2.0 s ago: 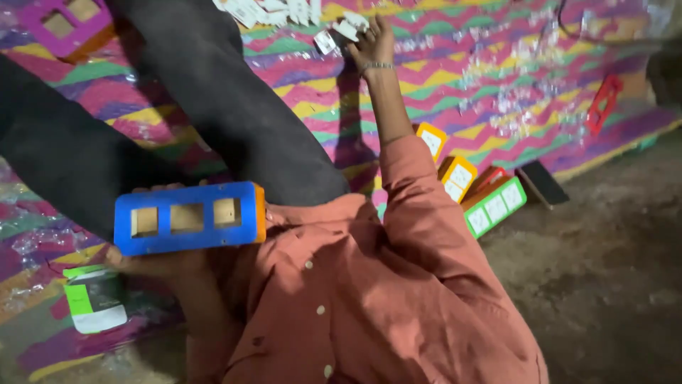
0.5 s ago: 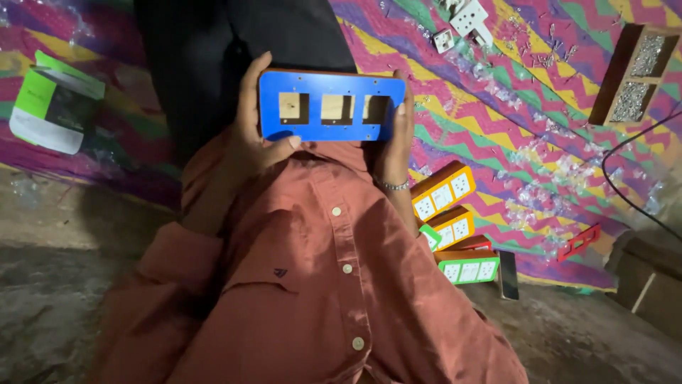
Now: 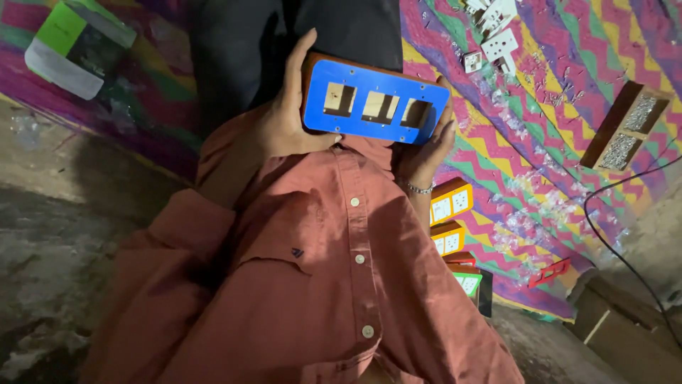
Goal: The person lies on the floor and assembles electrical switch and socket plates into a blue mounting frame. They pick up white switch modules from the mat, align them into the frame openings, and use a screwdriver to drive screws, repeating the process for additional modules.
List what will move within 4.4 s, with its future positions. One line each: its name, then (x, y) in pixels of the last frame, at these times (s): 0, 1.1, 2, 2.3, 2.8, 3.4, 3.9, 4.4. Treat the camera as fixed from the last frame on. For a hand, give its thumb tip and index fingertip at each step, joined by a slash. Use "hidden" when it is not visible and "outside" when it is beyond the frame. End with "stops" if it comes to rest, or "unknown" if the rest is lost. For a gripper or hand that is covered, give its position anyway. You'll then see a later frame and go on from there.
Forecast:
blue faceplate with three openings: (376, 105) (409, 114) (352, 54) (379, 91) (379, 116) (372, 106) (348, 97) (306, 92)
wooden switch box: (371, 98) (424, 100) (336, 41) (372, 73) (367, 83) (367, 80) (374, 85) (350, 90)
left hand: (341, 135)/(308, 31) (244, 78)/(336, 71) (287, 120)/(330, 43) (231, 90)/(327, 65) (290, 88)/(326, 75) (282, 89)/(310, 76) (298, 87)/(294, 71) (255, 77)/(242, 70)
right hand: (462, 123)/(447, 82) (559, 76)/(469, 31) (470, 99)/(423, 56) (506, 111)/(457, 62) (518, 134)/(463, 83) (491, 102)/(443, 75) (438, 102)/(421, 75) (342, 146)/(391, 64)

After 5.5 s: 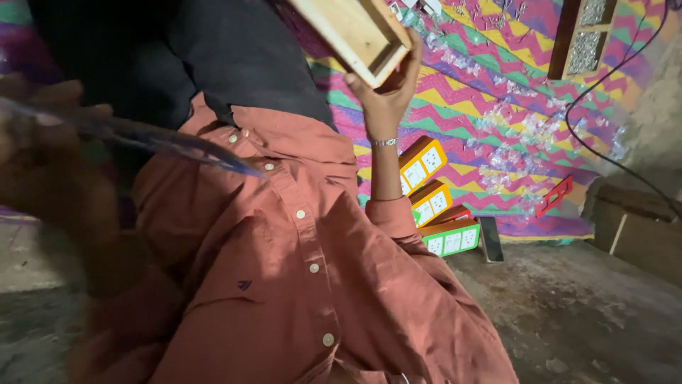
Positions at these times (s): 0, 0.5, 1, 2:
blue faceplate with three openings: (133, 135) (165, 111) (263, 79) (290, 65)
wooden switch box: (352, 32) (319, 78) stops
left hand: (58, 121)/(44, 100) (96, 108)/(97, 96) (191, 79)/(188, 66) (248, 87)/(232, 60)
right hand: (344, 80)/(408, 33) (343, 96)/(345, 75) unknown

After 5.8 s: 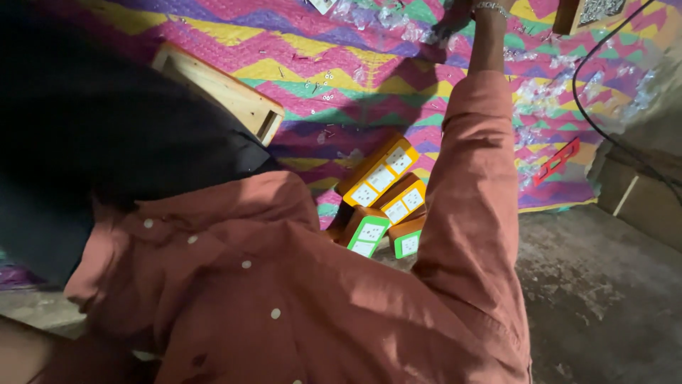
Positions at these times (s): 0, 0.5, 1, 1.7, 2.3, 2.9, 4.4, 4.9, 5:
blue faceplate with three openings: hidden hidden hidden (212, 162) (207, 134) (224, 146) (211, 158) (213, 154) (210, 150)
white socket module: hidden hidden hidden (164, 180) (169, 148) (192, 156) (180, 169) (185, 163) (187, 161)

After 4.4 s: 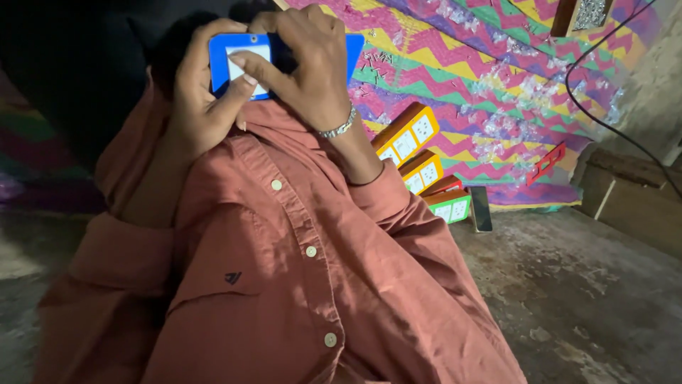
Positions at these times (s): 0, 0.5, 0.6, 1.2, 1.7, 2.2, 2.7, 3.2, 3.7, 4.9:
blue faceplate with three openings: (279, 64) (282, 60) (281, 55) (275, 59) (253, 83) (252, 125) (216, 103) (272, 149) (267, 159) (260, 149)
white socket module: (248, 70) (254, 65) (255, 64) (258, 65) (226, 69) (230, 79) (197, 51) (252, 97) (244, 103) (238, 100)
left hand: (250, 76)/(239, 34) (257, 67)/(245, 25) (257, 69)/(247, 25) (262, 71)/(253, 22) (223, 71)/(207, 51) (201, 55)/(208, 46) (170, 44)/(192, 29) (238, 102)/(247, 80) (235, 115)/(238, 86) (229, 104)/(227, 75)
right hand: (239, 61)/(259, 34) (256, 58)/(259, 26) (263, 56)/(265, 25) (265, 46)/(273, 30) (315, 113)/(308, 75) (362, 43)/(366, 37) (364, 25)/(372, 29) (383, 24)/(384, 24) (267, 92)/(266, 88) (249, 106)/(246, 93)

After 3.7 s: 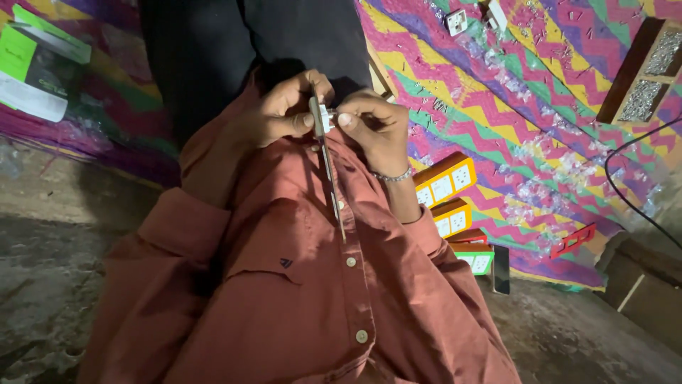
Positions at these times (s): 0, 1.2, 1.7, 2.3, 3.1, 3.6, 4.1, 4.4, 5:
blue faceplate with three openings: (328, 169) (318, 160) stops
left hand: (315, 126)/(321, 103) (305, 117)/(309, 93) (307, 114)/(308, 94) (306, 114)/(307, 94) (308, 115)/(305, 97) (305, 115)/(306, 97) (305, 116)/(304, 98) (303, 115)/(301, 98) (304, 115)/(307, 98)
right hand: (341, 114)/(341, 110) (324, 121)/(326, 110) (323, 116)/(322, 106) (321, 116)/(321, 109) (321, 115)/(318, 108) (323, 114)/(318, 106) (322, 119)/(319, 109) (318, 111)/(315, 108) (320, 117)/(317, 107)

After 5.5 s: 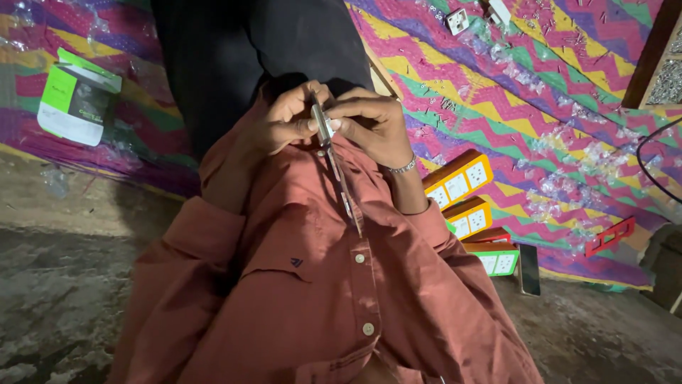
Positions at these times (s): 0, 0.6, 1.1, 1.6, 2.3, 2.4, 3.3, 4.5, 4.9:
blue faceplate with three openings: (336, 167) (339, 169) (342, 164) (339, 165) (375, 156) (387, 157) (418, 120) (423, 100) (431, 40)
white socket module: (325, 125) (327, 124) (329, 122) (326, 122) (354, 118) (370, 118) (393, 91) (388, 78) (386, 53)
left hand: (316, 126)/(315, 108) (322, 124)/(325, 108) (324, 122)/(329, 111) (322, 123)/(328, 110) (357, 115)/(361, 97) (374, 116)/(381, 95) (400, 82)/(391, 72) (390, 64)/(385, 59) (388, 60)/(379, 36)
right hand: (333, 122)/(330, 112) (336, 104)/(331, 104) (334, 111)/(336, 116) (332, 113)/(330, 116) (378, 106)/(362, 110) (397, 102)/(376, 107) (419, 96)/(384, 89) (438, 74)/(396, 46) (416, 63)/(408, 57)

